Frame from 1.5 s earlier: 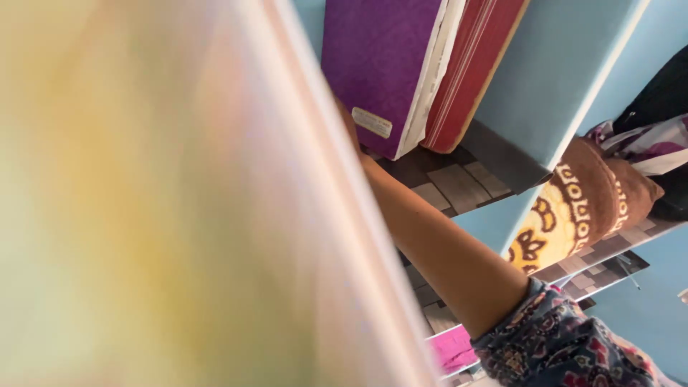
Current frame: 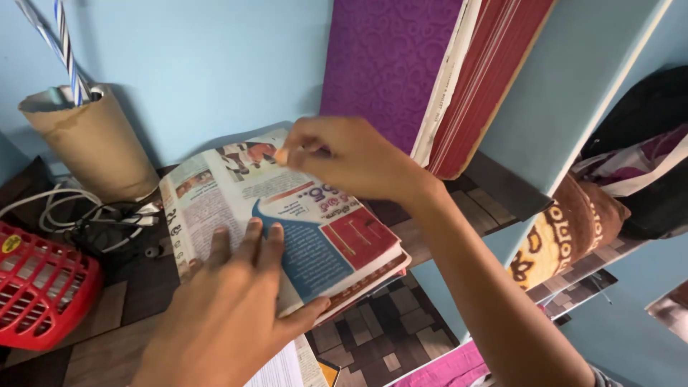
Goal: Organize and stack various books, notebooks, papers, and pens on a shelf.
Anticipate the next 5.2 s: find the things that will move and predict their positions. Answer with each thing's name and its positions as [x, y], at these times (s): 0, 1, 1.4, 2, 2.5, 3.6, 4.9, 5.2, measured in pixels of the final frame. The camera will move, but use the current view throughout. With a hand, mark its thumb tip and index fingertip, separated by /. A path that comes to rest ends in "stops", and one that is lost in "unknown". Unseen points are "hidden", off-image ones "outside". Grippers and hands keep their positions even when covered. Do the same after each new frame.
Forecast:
newspaper-covered book with blue and red advert: [282, 228] [218, 198] [220, 199] [279, 260] [254, 291] stops
orange-brown notebook: hidden [317, 226] [323, 219] [357, 101] [270, 198] [277, 184] [205, 207] [230, 206]
magenta pen: hidden hidden hidden hidden hidden hidden [215, 234] [291, 188]
left hand: [321, 304]/[268, 226] [245, 255]/[232, 247] [247, 256]/[233, 247] [326, 269]/[252, 200] [319, 284]/[225, 202] [290, 255]/[239, 207] [215, 253]/[135, 208] [217, 252]/[151, 204]
right hand: [289, 156]/[289, 151] [307, 219]/[353, 201] [326, 188]/[341, 158] [411, 48]/[409, 33] [312, 179]/[313, 163] [389, 126]/[372, 137] [249, 239]/[244, 179] [245, 243]/[245, 234]

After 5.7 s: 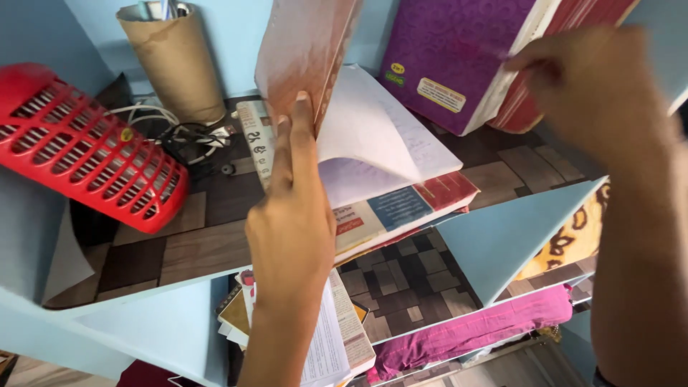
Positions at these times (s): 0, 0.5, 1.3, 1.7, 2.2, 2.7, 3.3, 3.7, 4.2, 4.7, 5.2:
orange-brown notebook: [328, 108] [340, 128] stops
magenta pen: [505, 56] [337, 67] [305, 49] [305, 54] [307, 59] [309, 68] [306, 62] [331, 45] [353, 31] [338, 47] [333, 55]
left hand: [309, 166]/[295, 102] [368, 172]/[329, 153] [283, 48]/[287, 57] [277, 49]/[285, 67] [279, 53]/[290, 81] [287, 52]/[294, 89] [288, 50]/[311, 72] [273, 43]/[289, 74] [316, 85]/[316, 69] stops
right hand: [527, 82]/[505, 68] [374, 103]/[359, 70] [302, 58]/[304, 51] [309, 59]/[312, 55] [311, 65]/[316, 60] [304, 67]/[308, 68] [317, 56]/[326, 59] unknown

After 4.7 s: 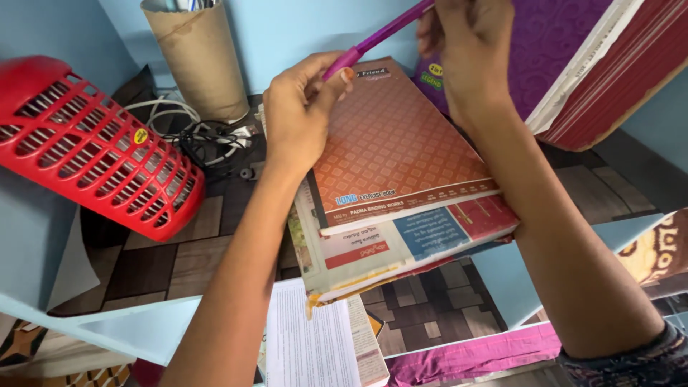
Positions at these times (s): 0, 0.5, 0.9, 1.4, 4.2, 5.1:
orange-brown notebook: [392, 145] [392, 145] [392, 145] [392, 145] [392, 145] [415, 119]
magenta pen: [385, 32] [378, 41] [375, 45] outside outside outside
left hand: [347, 74]/[351, 57] [353, 72]/[357, 59] [352, 73]/[358, 63] outside outside [384, 75]/[320, 47]
right hand: outside/[434, 7] [426, 1]/[420, 16] [419, 1]/[411, 15] outside outside [420, 39]/[412, 17]

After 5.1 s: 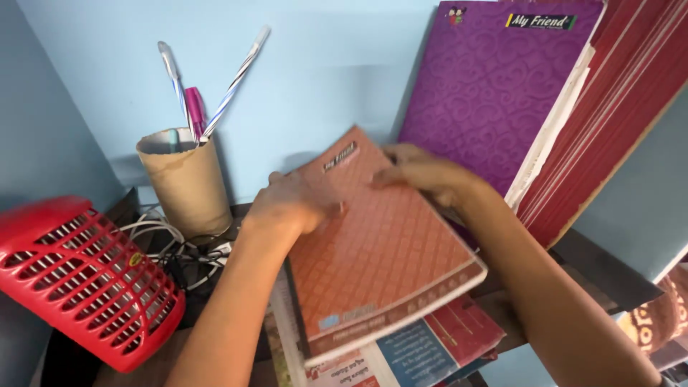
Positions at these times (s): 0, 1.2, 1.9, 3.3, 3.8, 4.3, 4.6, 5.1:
newspaper-covered book with blue and red advert: [403, 349] [403, 349] [365, 274] [447, 149] [459, 149] [464, 146] [481, 132] [486, 134]
orange-brown notebook: [371, 247] [453, 149] [552, 158] stops
left hand: [348, 205]/[297, 184] [366, 209]/[322, 214] [361, 152]/[307, 159] [497, 244]/[427, 163] [489, 242]/[433, 163] [474, 230]/[441, 169] [501, 241]/[435, 165] [513, 255]/[431, 161]
right hand: [370, 184]/[365, 163] [511, 124]/[548, 52] [370, 180]/[364, 164] [518, 120]/[608, 90] [562, 100]/[618, 72] [517, 172]/[588, 132] [531, 184]/[581, 153] [482, 166]/[563, 161]

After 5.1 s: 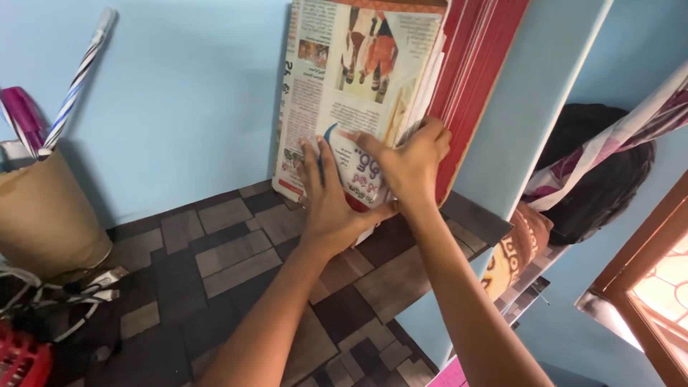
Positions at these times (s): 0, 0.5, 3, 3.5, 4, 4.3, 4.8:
newspaper-covered book with blue and red advert: [355, 108] [363, 110] hidden hidden [384, 154] [376, 132] [376, 132]
white printed paper sheets: hidden hidden outside outside [229, 363] [200, 197] [213, 141]
left hand: [398, 211]/[315, 139] [382, 216]/[318, 138] outside outside unknown
right hand: [360, 138]/[421, 124] [373, 135]/[434, 104] unknown

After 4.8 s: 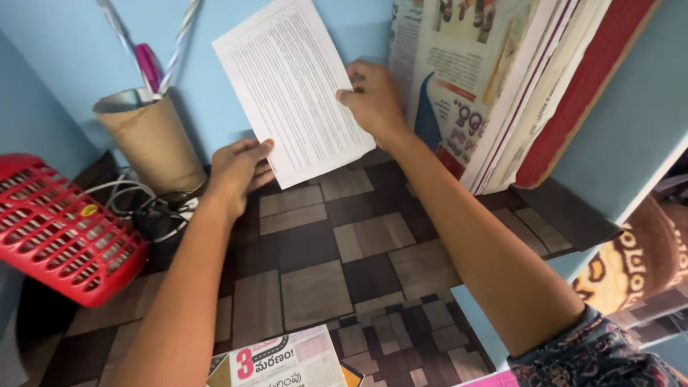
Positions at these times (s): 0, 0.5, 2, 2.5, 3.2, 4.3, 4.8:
white printed paper sheets: [296, 91] [323, 148] [311, 210] [329, 205] stops
newspaper-covered book with red numeral 3: [285, 368] [285, 368] [285, 368] [285, 368] outside outside outside
left hand: [267, 136]/[269, 139] [262, 133]/[245, 137] [322, 228]/[293, 200] [316, 234]/[294, 213] [315, 234]/[294, 218] [317, 233]/[298, 220] [321, 235]/[302, 221]
right hand: [337, 93]/[337, 83] [360, 119]/[352, 114] [286, 151]/[310, 153] outside/[298, 375] outside/[364, 348] [346, 370]/[349, 366] outside/[599, 359]

